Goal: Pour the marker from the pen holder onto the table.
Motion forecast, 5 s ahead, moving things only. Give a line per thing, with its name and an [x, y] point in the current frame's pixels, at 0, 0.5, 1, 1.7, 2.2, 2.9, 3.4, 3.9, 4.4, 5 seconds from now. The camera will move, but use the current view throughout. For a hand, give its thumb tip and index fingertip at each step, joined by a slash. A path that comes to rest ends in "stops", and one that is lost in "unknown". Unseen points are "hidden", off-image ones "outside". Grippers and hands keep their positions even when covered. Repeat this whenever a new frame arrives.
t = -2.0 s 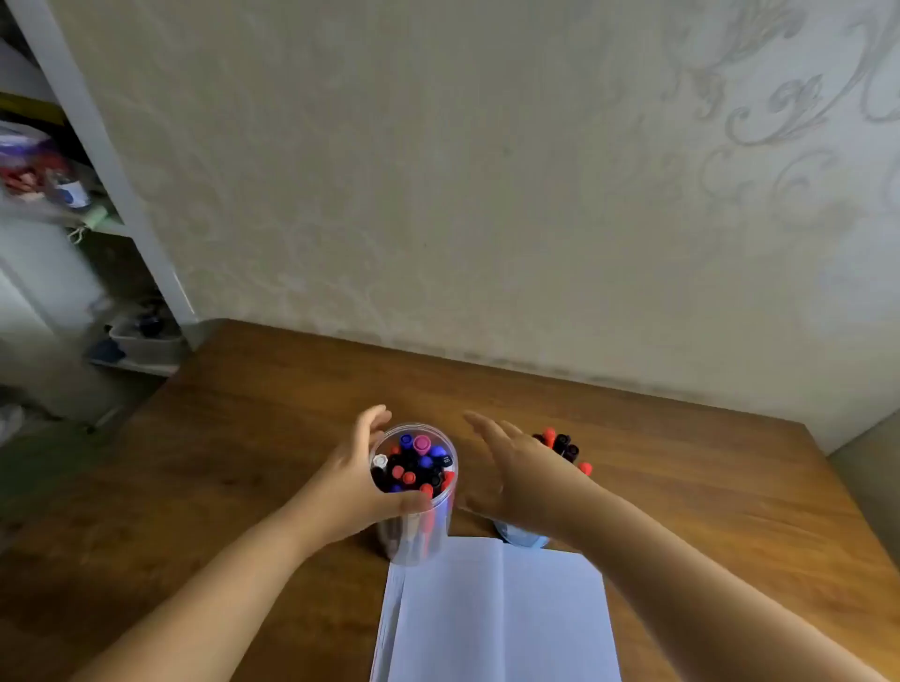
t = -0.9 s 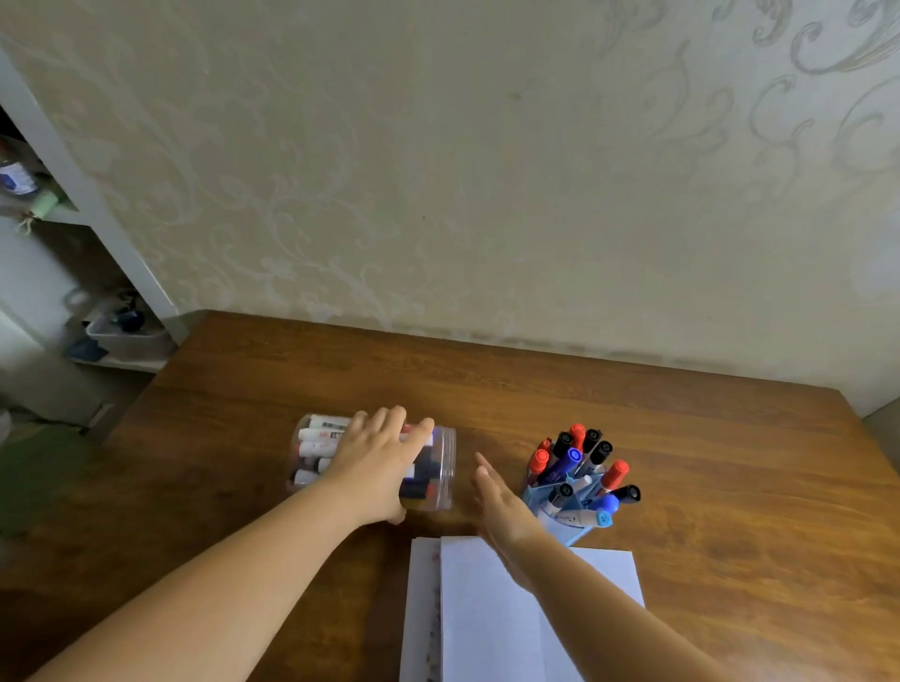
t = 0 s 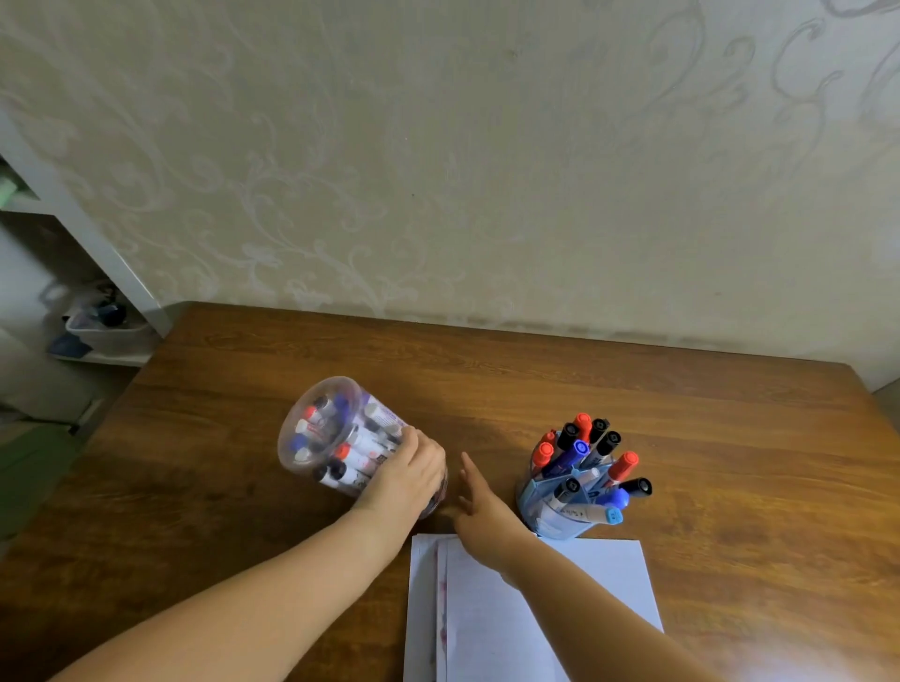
clear plastic jar: [359, 444] [349, 443] [348, 449] [286, 465] [295, 475] [248, 472] [257, 468] [300, 431] [300, 428] [233, 431]
bunch of assorted markers: [363, 447] [358, 450] [384, 460] [385, 470] [398, 466] [410, 454] [406, 463] [422, 451] [425, 457] [414, 456]
left hand: [393, 490]/[440, 439] [387, 480]/[438, 419] [376, 478]/[413, 403] [331, 500]/[360, 412] [346, 505]/[366, 417] [311, 508]/[319, 410] [306, 519]/[324, 418] [341, 475]/[396, 423] [330, 460]/[396, 412] [289, 480]/[323, 387]
right hand: [460, 519]/[462, 450] [451, 524]/[459, 445] [446, 503]/[447, 447] [425, 505]/[423, 419] [395, 513]/[392, 447] [399, 502]/[391, 433] [397, 495]/[376, 446] [415, 487]/[419, 444] [416, 500]/[423, 429] [423, 494]/[419, 435]

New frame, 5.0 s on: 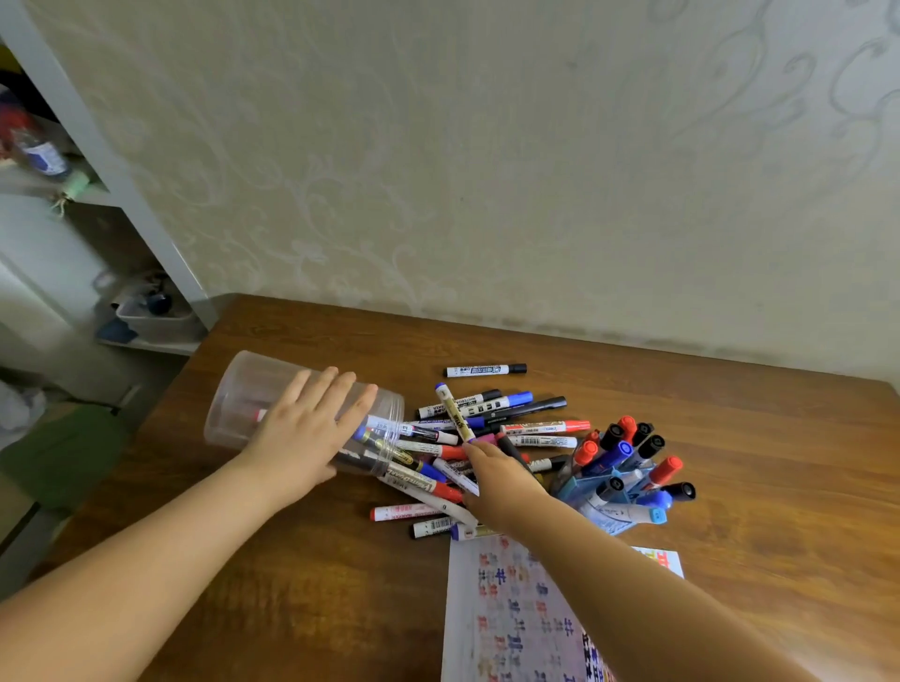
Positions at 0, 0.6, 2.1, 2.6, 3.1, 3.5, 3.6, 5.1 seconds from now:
clear plastic jar: [301, 415] [289, 437] [312, 424] [330, 406] [321, 414] stops
blue pen holder: [599, 499] [599, 499] [599, 499] [599, 499] [599, 499] [599, 499] [609, 512] [585, 466]
bunch of red, black and blue markers: [627, 467] [627, 467] [627, 467] [627, 467] [627, 467] [627, 467] [582, 456] [646, 514]
left hand: [341, 466]/[377, 378] [331, 501]/[340, 397] [365, 464]/[354, 367] [353, 453]/[314, 363] [348, 443]/[277, 395] [487, 522]/[478, 457] [544, 536]/[526, 452] [599, 501]/[646, 432]
right hand: [464, 487]/[460, 430] [457, 460]/[435, 415] [482, 459]/[481, 445] [486, 468]/[467, 435] [475, 467]/[466, 433] [543, 474]/[542, 403] [577, 504]/[580, 406] [679, 483]/[669, 470]

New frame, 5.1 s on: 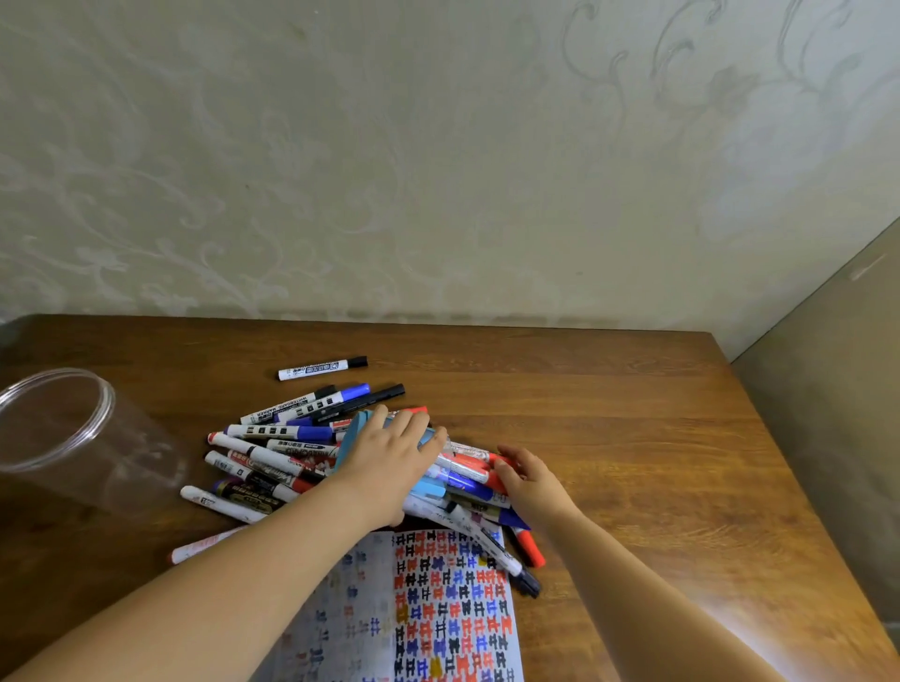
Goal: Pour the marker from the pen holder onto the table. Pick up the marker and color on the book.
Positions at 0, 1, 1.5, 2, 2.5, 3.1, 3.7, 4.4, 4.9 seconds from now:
blue pen holder: [387, 457] [343, 456] [350, 453] [388, 435] [373, 447] [207, 515] [79, 569] stops
red marker cap: hidden hidden hidden hidden hidden [365, 519] [363, 523] [360, 528] [378, 506]
bunch of red, black and blue markers: [475, 492] [460, 451] [479, 464] [488, 482] stops
left hand: [403, 490]/[449, 413] [354, 493]/[380, 396] [353, 468]/[416, 408] [402, 489]/[378, 375] [388, 502]/[357, 387] [229, 580]/[157, 482] [103, 611]/outside [253, 555]/[262, 525] [328, 540]/[333, 520]
right hand: [493, 458]/[491, 446] [469, 499]/[471, 431] [423, 501]/[427, 429] [517, 582]/[536, 558] [481, 571]/[485, 558] [386, 524]/[380, 494] [329, 548]/[321, 522] [355, 536]/[347, 514] [399, 505]/[369, 491]

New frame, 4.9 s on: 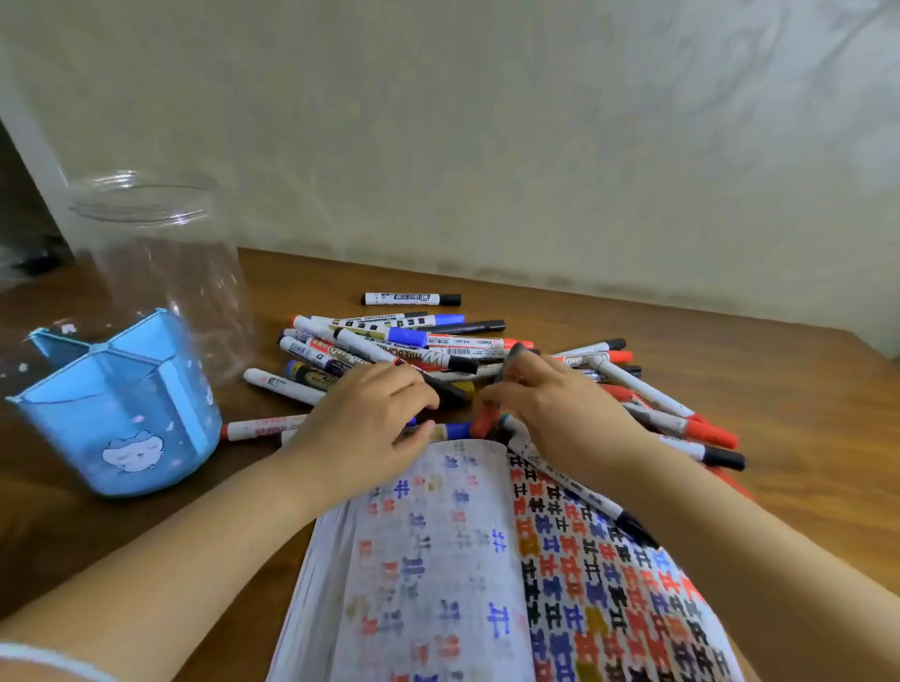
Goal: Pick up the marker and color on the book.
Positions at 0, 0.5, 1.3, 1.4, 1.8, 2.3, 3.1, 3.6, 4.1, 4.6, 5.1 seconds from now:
black marker with red end: [499, 387] [546, 376] [582, 391] [634, 384] [635, 408] [570, 401] [561, 448] [607, 518] [647, 543] [651, 519] [769, 562]
red marker cap: [485, 419] [504, 420] [545, 422] [551, 422] [528, 427] [500, 433] [465, 471] [324, 485] [308, 502] [292, 520] [292, 520]
open notebook: [513, 570] [513, 570] [513, 570] [513, 570] [513, 570] [513, 570] [513, 570] [513, 570] [513, 570] [513, 570] [515, 600]
left hand: [436, 421]/[436, 412] [432, 439]/[453, 390] [583, 453]/[578, 411] [564, 437]/[572, 376] [576, 438]/[574, 463] [526, 424]/[520, 448] [492, 455]/[473, 491] [357, 476]/[356, 440] [366, 486]/[374, 420] outside/[606, 656] outside
right hand: [516, 415]/[478, 394] [580, 386]/[581, 380] [574, 411]/[584, 401] [576, 397]/[575, 405] [545, 409]/[571, 446] [570, 425]/[597, 428] [537, 455]/[525, 387] [561, 448]/[537, 459] [601, 531]/[584, 522] [631, 501]/[602, 507] [716, 549]/[691, 501]

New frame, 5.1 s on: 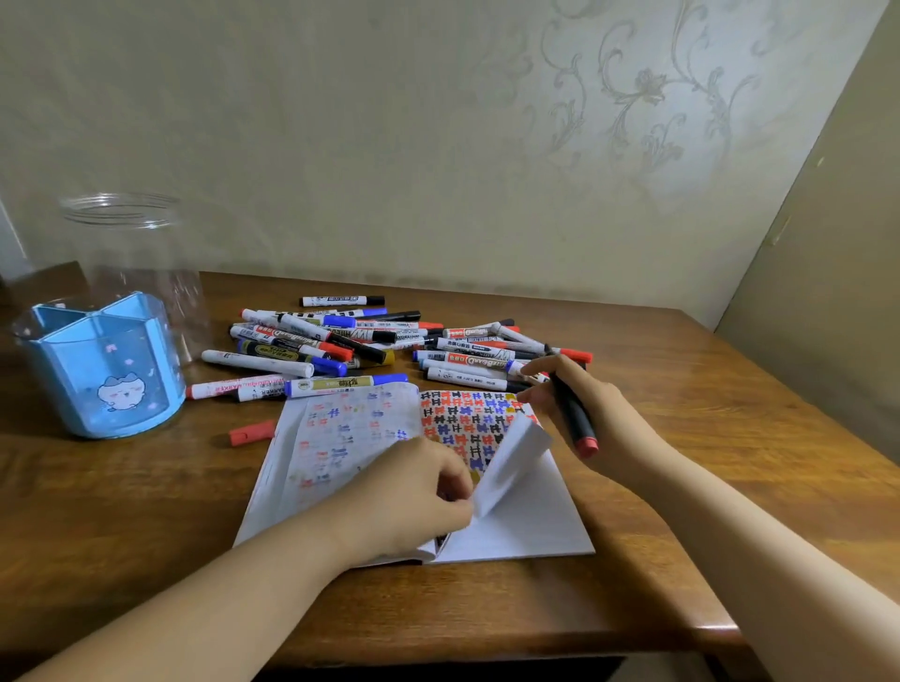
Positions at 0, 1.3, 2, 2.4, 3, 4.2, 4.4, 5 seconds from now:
black marker with red end: [571, 412] [516, 422] [535, 464] [543, 407] [513, 431] [514, 444] [510, 446] [520, 440]
left hand: [480, 502]/[479, 511] [437, 478]/[451, 427] [437, 522]/[459, 456] [425, 459]/[443, 445] [416, 457]/[433, 466] [415, 456]/[442, 465] stops
right hand: [539, 409]/[521, 379] [480, 419]/[466, 400] [513, 534]/[492, 441] [494, 382]/[477, 402] [445, 430]/[472, 451] [450, 452]/[474, 463] [444, 456]/[469, 467] [456, 442]/[479, 458]

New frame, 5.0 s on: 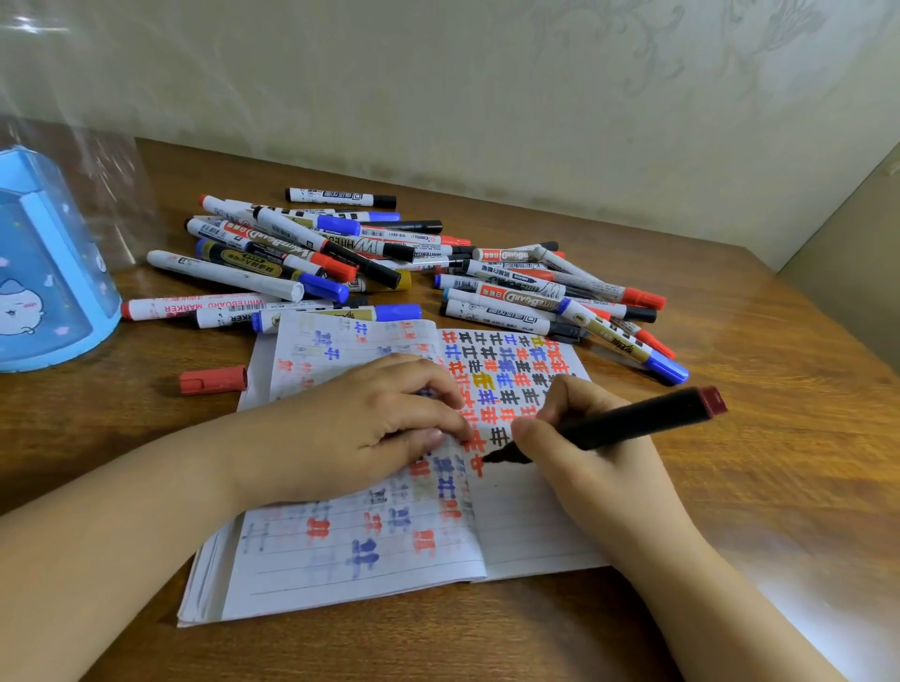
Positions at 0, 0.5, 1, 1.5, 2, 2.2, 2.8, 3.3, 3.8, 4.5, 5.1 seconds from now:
black marker with red end: [605, 426] [594, 345] [437, 323] [462, 294] [456, 286] [451, 291] [409, 277] outside outside outside outside
red marker cap: [214, 381] [214, 381] [205, 358] [282, 323] [330, 330] [331, 327] [283, 301] outside outside outside outside
white marker with blue cap: [226, 276] [226, 276] [226, 276] [226, 276] [226, 276] [226, 276] [226, 276] [226, 276] [226, 276] [230, 274] [304, 210]
left hand: [451, 433]/[481, 436] [403, 415]/[383, 379] [206, 360]/[214, 330] [283, 338]/[286, 314] [320, 330]/[345, 311] [323, 324]/[348, 311] [284, 303]/[288, 287] unknown
right hand: [508, 419]/[539, 443] [490, 347]/[516, 353] [354, 304]/[355, 336] [382, 284]/[398, 302] [399, 260]/[425, 291] [396, 274]/[429, 292] [350, 240]/[360, 279] [253, 267]/[254, 278] [214, 309]/[212, 320] [377, 305]/[370, 313] [404, 311]/[396, 319]

